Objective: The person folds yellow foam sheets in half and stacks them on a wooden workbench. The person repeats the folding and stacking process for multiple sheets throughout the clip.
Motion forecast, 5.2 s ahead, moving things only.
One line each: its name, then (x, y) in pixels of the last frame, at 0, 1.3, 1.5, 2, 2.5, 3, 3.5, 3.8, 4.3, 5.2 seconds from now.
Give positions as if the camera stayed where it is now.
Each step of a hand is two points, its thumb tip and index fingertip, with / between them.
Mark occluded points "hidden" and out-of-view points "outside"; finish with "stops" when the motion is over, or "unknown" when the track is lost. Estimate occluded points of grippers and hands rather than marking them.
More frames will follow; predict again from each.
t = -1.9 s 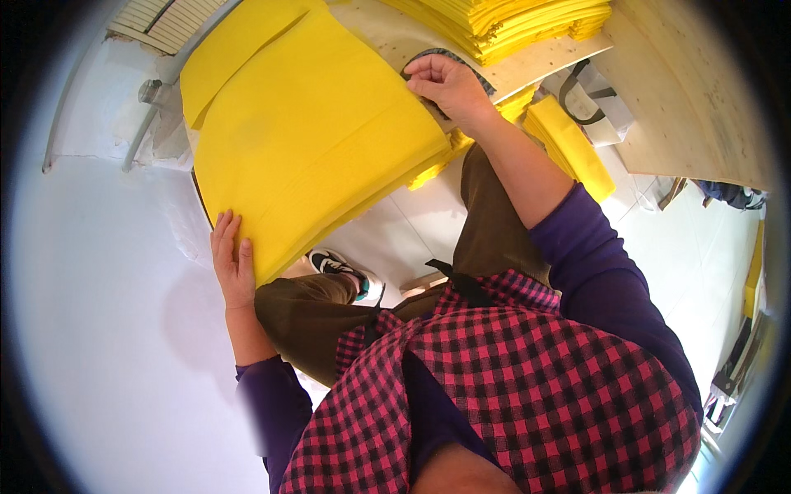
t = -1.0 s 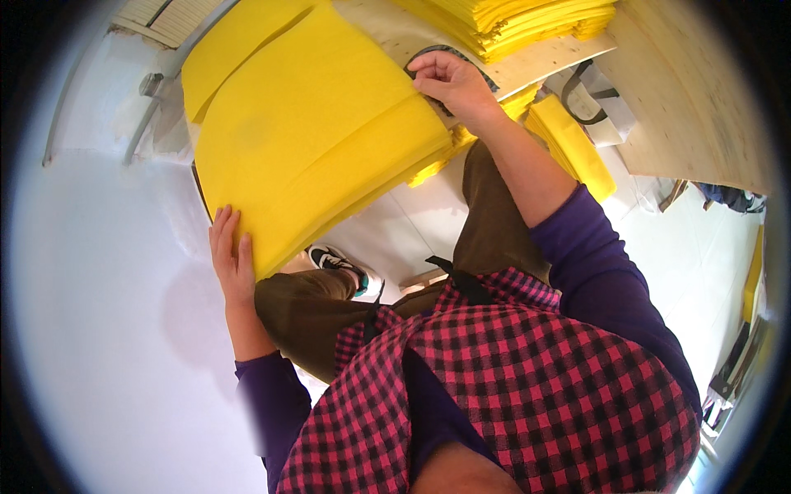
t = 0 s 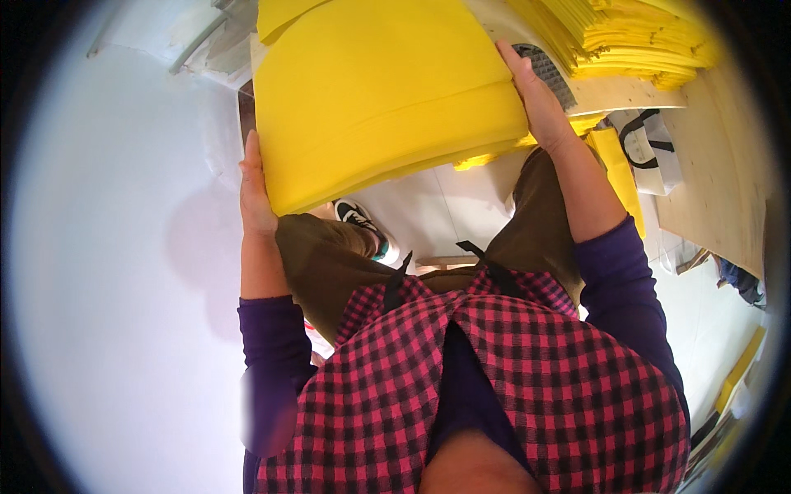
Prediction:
stack of yellow foam sheets: (381, 89) (395, 78) (392, 82) stops
left hand: (242, 159)/(260, 132) (414, 90)/(416, 62) (416, 95)/(415, 66) stops
right hand: (524, 57)/(499, 44) (533, 65)/(508, 59) (509, 87)/(505, 66) (497, 103)/(497, 73) (499, 103)/(498, 74) (509, 100)/(501, 78) (516, 92)/(502, 75) (521, 95)/(507, 81) (502, 92)/(498, 76) (503, 90)/(500, 73)

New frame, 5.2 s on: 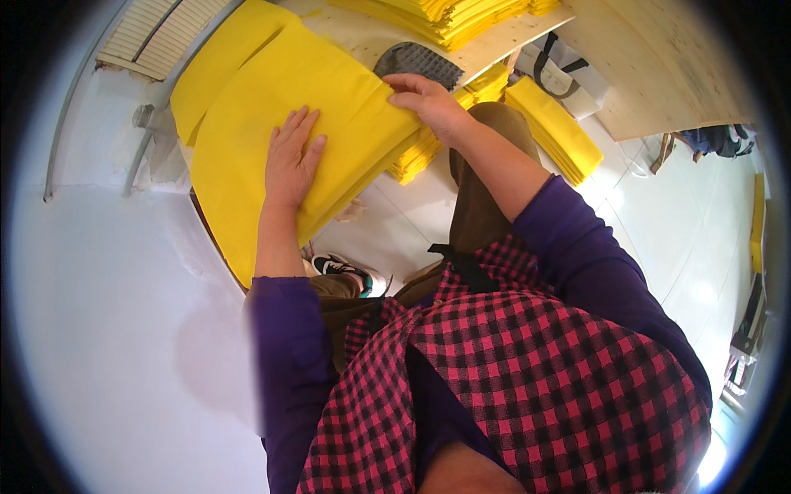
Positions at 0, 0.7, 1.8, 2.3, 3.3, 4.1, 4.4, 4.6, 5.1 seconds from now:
right hand: (389, 96)/(383, 83) (382, 95)/(382, 77) (347, 78)/(339, 71) (401, 61)/(414, 59) (390, 97)/(388, 91) (348, 68)/(352, 62) (332, 54)/(340, 50) (378, 52)/(386, 49) (394, 99)/(394, 92)

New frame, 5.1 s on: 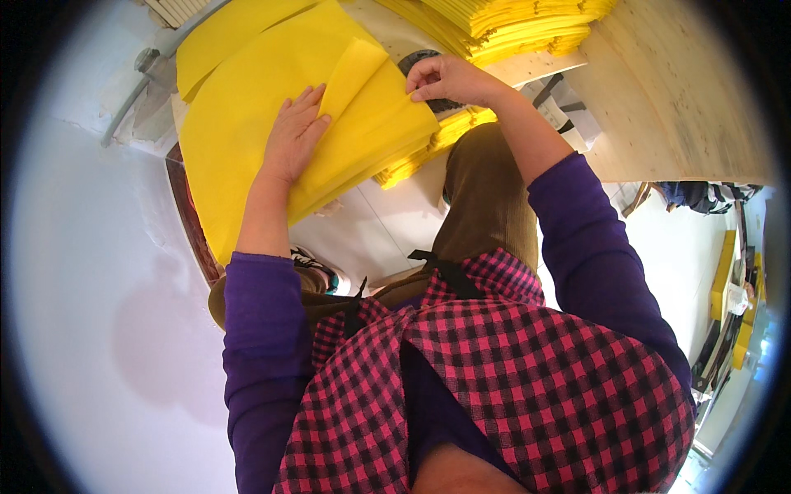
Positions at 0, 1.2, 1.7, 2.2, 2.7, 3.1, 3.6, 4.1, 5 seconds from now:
right hand: (412, 100)/(412, 93) (404, 78)/(407, 80) (405, 81)/(407, 80) (403, 75)/(406, 79) (406, 83)/(406, 84) (400, 80)/(391, 79) (361, 44)/(355, 46) (401, 40)/(398, 45) (418, 106)/(412, 101)

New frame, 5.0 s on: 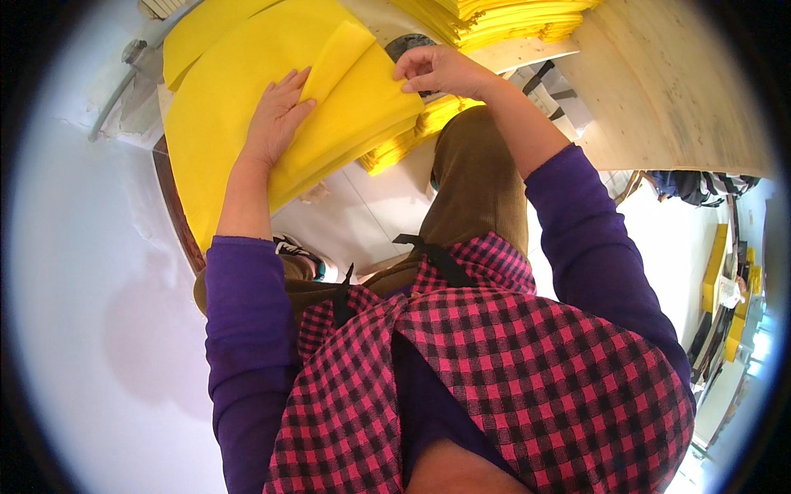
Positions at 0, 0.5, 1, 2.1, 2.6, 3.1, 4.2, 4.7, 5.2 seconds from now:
right hand: (404, 88)/(398, 83) (391, 67)/(393, 67) (388, 58)/(390, 59) (382, 55)/(381, 56) (384, 52)/(381, 53) (385, 51)/(382, 51) (370, 16)/(356, 24) (393, 58)/(390, 56) (423, 76)/(433, 76)

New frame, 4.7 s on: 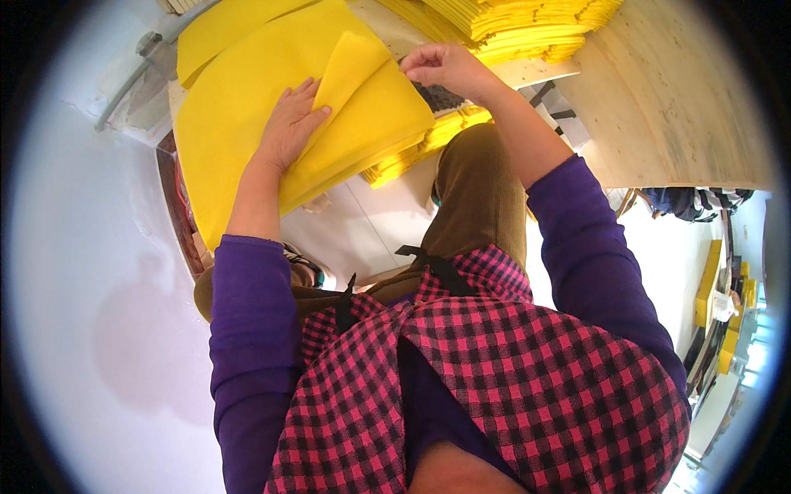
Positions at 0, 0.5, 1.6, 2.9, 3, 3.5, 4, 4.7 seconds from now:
right hand: (405, 72)/(402, 70) (430, 92)/(439, 92) (400, 82)/(400, 78) (406, 98)/(407, 92) (406, 96)/(408, 91) (392, 77)/(396, 72) (388, 71)/(389, 71) (393, 55)/(386, 69)

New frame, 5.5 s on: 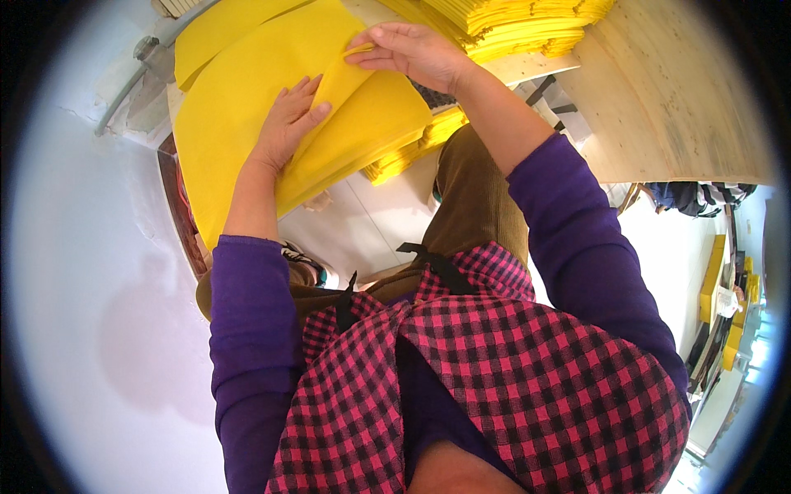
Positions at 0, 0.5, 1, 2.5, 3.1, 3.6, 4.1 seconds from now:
right hand: (371, 29)/(355, 42) (406, 68)/(401, 65) (408, 99)/(411, 97) (388, 55)/(382, 61) (384, 41)/(371, 47) (393, 53)/(386, 40) (385, 85)/(382, 46)

